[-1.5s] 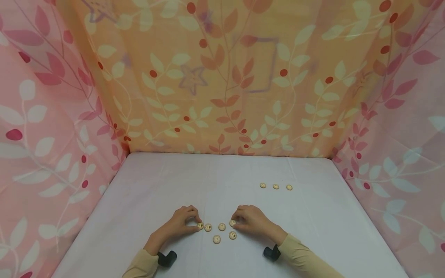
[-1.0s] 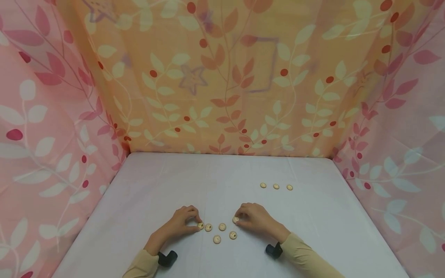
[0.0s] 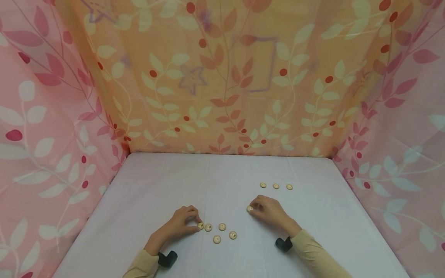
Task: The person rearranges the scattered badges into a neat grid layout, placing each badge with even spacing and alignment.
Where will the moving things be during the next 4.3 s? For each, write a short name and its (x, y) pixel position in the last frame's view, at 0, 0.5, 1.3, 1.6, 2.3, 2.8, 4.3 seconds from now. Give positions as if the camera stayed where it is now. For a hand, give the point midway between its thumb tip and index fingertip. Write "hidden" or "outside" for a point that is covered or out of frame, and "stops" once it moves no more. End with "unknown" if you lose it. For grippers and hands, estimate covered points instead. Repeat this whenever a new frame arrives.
round cream badge: (250, 208) (257, 204) (264, 197) stops
right hand: (249, 211) (257, 205) (264, 198) (265, 197) (265, 196) (259, 201) (236, 225)

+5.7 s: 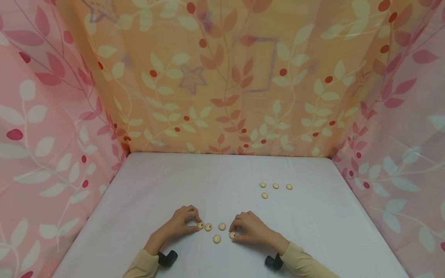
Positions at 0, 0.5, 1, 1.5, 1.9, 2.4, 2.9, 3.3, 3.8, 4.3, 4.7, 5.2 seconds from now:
round cream badge with dark mark: (233, 235) (233, 235) (238, 229) (245, 226) (252, 222) (260, 219) (266, 212) (270, 207) (274, 202) (277, 198) stops
right hand: (230, 238) (231, 237) (236, 232) (243, 228) (250, 225) (259, 221) (265, 214) (270, 209) (274, 203) (277, 199) stops

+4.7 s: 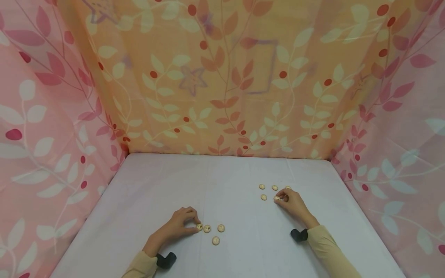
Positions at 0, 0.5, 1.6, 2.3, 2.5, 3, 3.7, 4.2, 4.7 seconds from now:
right hand: (276, 199) (277, 199) (272, 203) (256, 210) (251, 212) (242, 217) (230, 223) (222, 227) (221, 229)

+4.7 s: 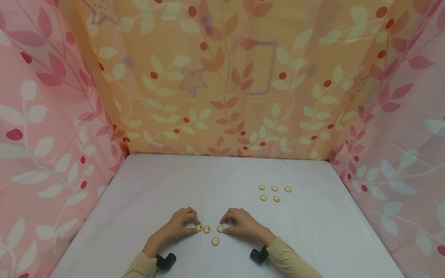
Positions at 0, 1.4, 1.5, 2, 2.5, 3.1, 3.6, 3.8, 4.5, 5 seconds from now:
round cream badge: (220, 229) (224, 228) (227, 227) (234, 226) (243, 222) (251, 220) (260, 217) (263, 215) (277, 210) (284, 206)
right hand: (221, 229) (225, 229) (226, 229) (235, 227) (243, 224) (252, 222) (260, 219) (264, 218) (278, 212) (286, 209)

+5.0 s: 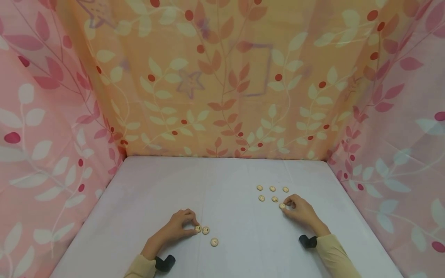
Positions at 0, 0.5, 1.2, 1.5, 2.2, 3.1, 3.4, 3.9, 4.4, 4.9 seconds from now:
round cream badge: (282, 206) (288, 201) stops
right hand: (284, 208) (290, 204) (291, 202) (291, 202) (290, 203) (279, 210) (271, 212) (259, 216) (246, 220) (235, 225)

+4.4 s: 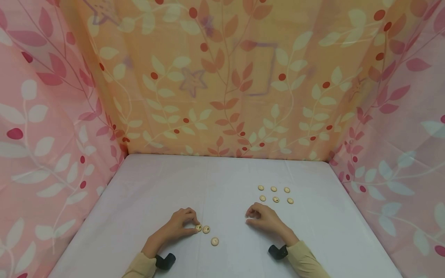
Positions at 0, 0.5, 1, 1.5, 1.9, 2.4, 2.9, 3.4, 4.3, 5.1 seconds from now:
round cream badge: (215, 242) (215, 242) (215, 242) (215, 242) (215, 242) (215, 241) (217, 241) (224, 236) (243, 225) (261, 214)
right hand: (247, 220) (236, 225) (225, 232) (216, 240) (214, 243) (214, 244) (215, 243) (222, 238) (242, 226) (261, 216)

